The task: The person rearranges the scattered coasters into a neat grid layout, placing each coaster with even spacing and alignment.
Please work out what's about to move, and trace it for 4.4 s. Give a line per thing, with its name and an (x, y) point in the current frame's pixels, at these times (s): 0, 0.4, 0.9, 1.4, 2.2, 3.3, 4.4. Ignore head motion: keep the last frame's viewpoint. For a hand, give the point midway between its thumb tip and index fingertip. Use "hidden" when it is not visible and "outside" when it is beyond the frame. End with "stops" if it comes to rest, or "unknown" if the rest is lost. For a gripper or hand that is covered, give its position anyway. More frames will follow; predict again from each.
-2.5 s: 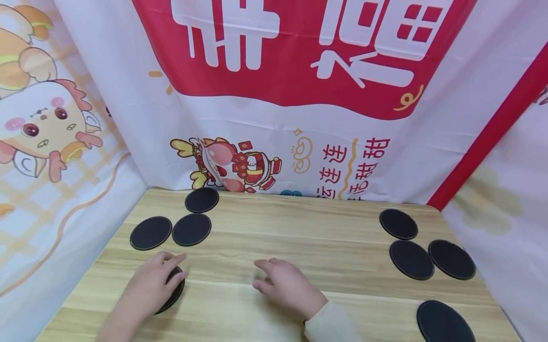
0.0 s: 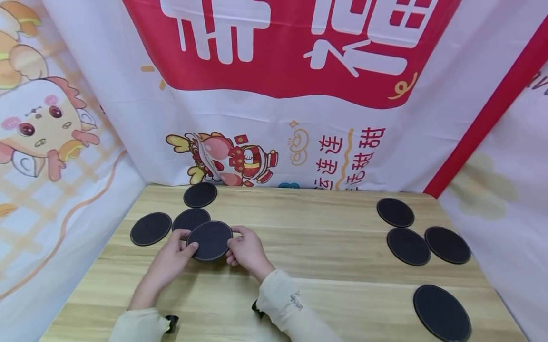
round black coaster: (210, 240) (227, 229) (240, 219) (242, 216) (242, 224) stops
left hand: (191, 239) (208, 226) (221, 218) (225, 216) (227, 223) (211, 221) (177, 222)
right hand: (225, 234) (241, 223) (252, 215) (252, 213) (253, 222) (266, 219) (200, 224)

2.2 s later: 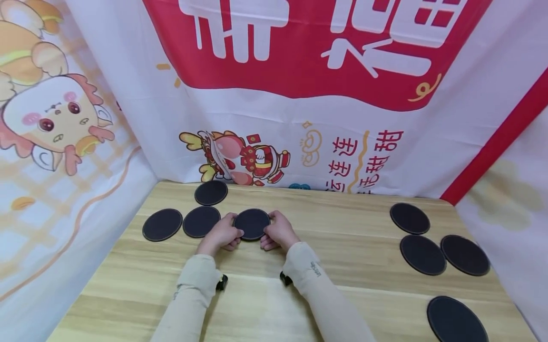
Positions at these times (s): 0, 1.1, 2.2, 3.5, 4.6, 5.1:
round black coaster: (202, 221) (202, 221) (203, 229) (234, 209) (280, 214) (290, 222)
left hand: (237, 223) (221, 220) (187, 220) (213, 205) (262, 211) (274, 218)
right hand: (262, 222) (276, 220) (210, 223) (247, 203) (291, 210) (302, 218)

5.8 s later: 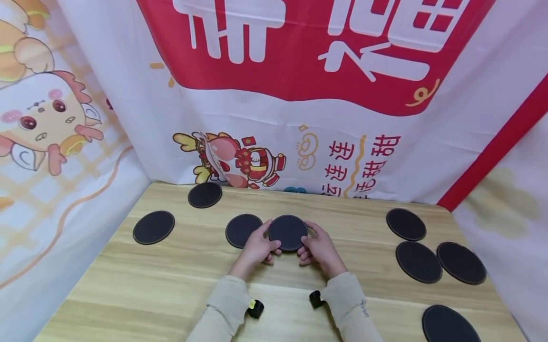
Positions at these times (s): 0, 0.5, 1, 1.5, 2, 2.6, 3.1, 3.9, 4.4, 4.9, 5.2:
round black coaster: (153, 227) (153, 227) (153, 227) (153, 227) (153, 227) (153, 227) (176, 247) (198, 261) (216, 245) (243, 226) (260, 221)
left hand: (272, 229) (270, 231) (267, 230) (266, 229) (263, 227) (181, 214) (184, 231) (185, 246) (196, 243) (224, 223) (241, 218)
right hand: (299, 229) (298, 230) (296, 232) (295, 232) (295, 232) (292, 230) (257, 241) (212, 266) (227, 242) (256, 222) (271, 218)

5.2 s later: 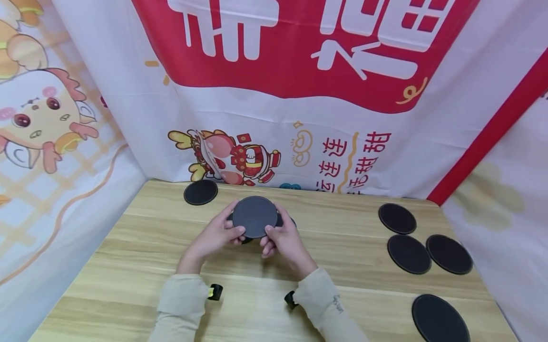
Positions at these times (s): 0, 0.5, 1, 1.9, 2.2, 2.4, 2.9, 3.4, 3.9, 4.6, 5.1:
round black coaster: (255, 217) (280, 219) (299, 219) (306, 217) (308, 216) (310, 216) (312, 216) (317, 219) (318, 226) (321, 229) (315, 229)
left hand: (237, 214) (260, 210) (276, 206) (286, 211) (289, 211) (290, 210) (294, 215) (298, 219) (300, 226) stops
right hand: (266, 213) (292, 215) (310, 214) (317, 212) (320, 212) (321, 212) (323, 212) (328, 215) (330, 223) (332, 226) (328, 228)

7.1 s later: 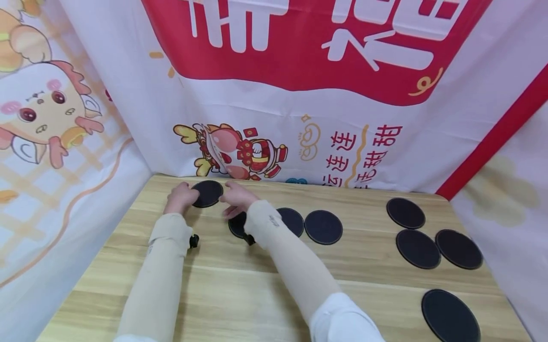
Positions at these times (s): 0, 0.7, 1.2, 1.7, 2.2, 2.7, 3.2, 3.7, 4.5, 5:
round black coaster: (206, 194) (204, 195) (221, 179) (247, 182) (284, 193) (322, 209) (346, 217) (362, 219) (369, 226) (367, 227)
left hand: (189, 188) (187, 192) (204, 177) (230, 179) (265, 185) (302, 200) (325, 209) (342, 211) (350, 223) (347, 226)
right hand: (219, 191) (211, 187) (235, 174) (258, 175) (295, 184) (332, 201) (355, 207) (372, 212) (379, 221) (376, 222)

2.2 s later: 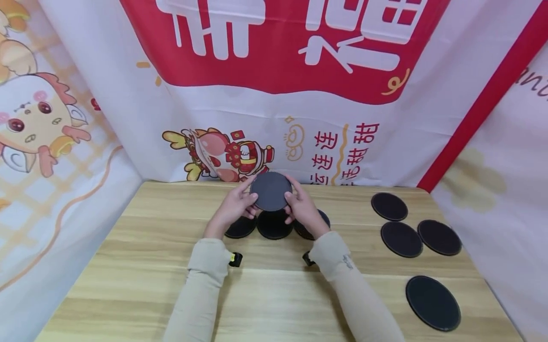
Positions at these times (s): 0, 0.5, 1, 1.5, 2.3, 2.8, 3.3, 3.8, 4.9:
round black coaster: (271, 191) (306, 205) (330, 211) (345, 212) (353, 220) stops
left hand: (253, 185) (288, 197) (310, 205) (326, 207) (335, 218) (333, 221) (333, 220) (333, 221) (402, 284)
right hand: (281, 183) (316, 197) (339, 202) (355, 206) (363, 215) stops

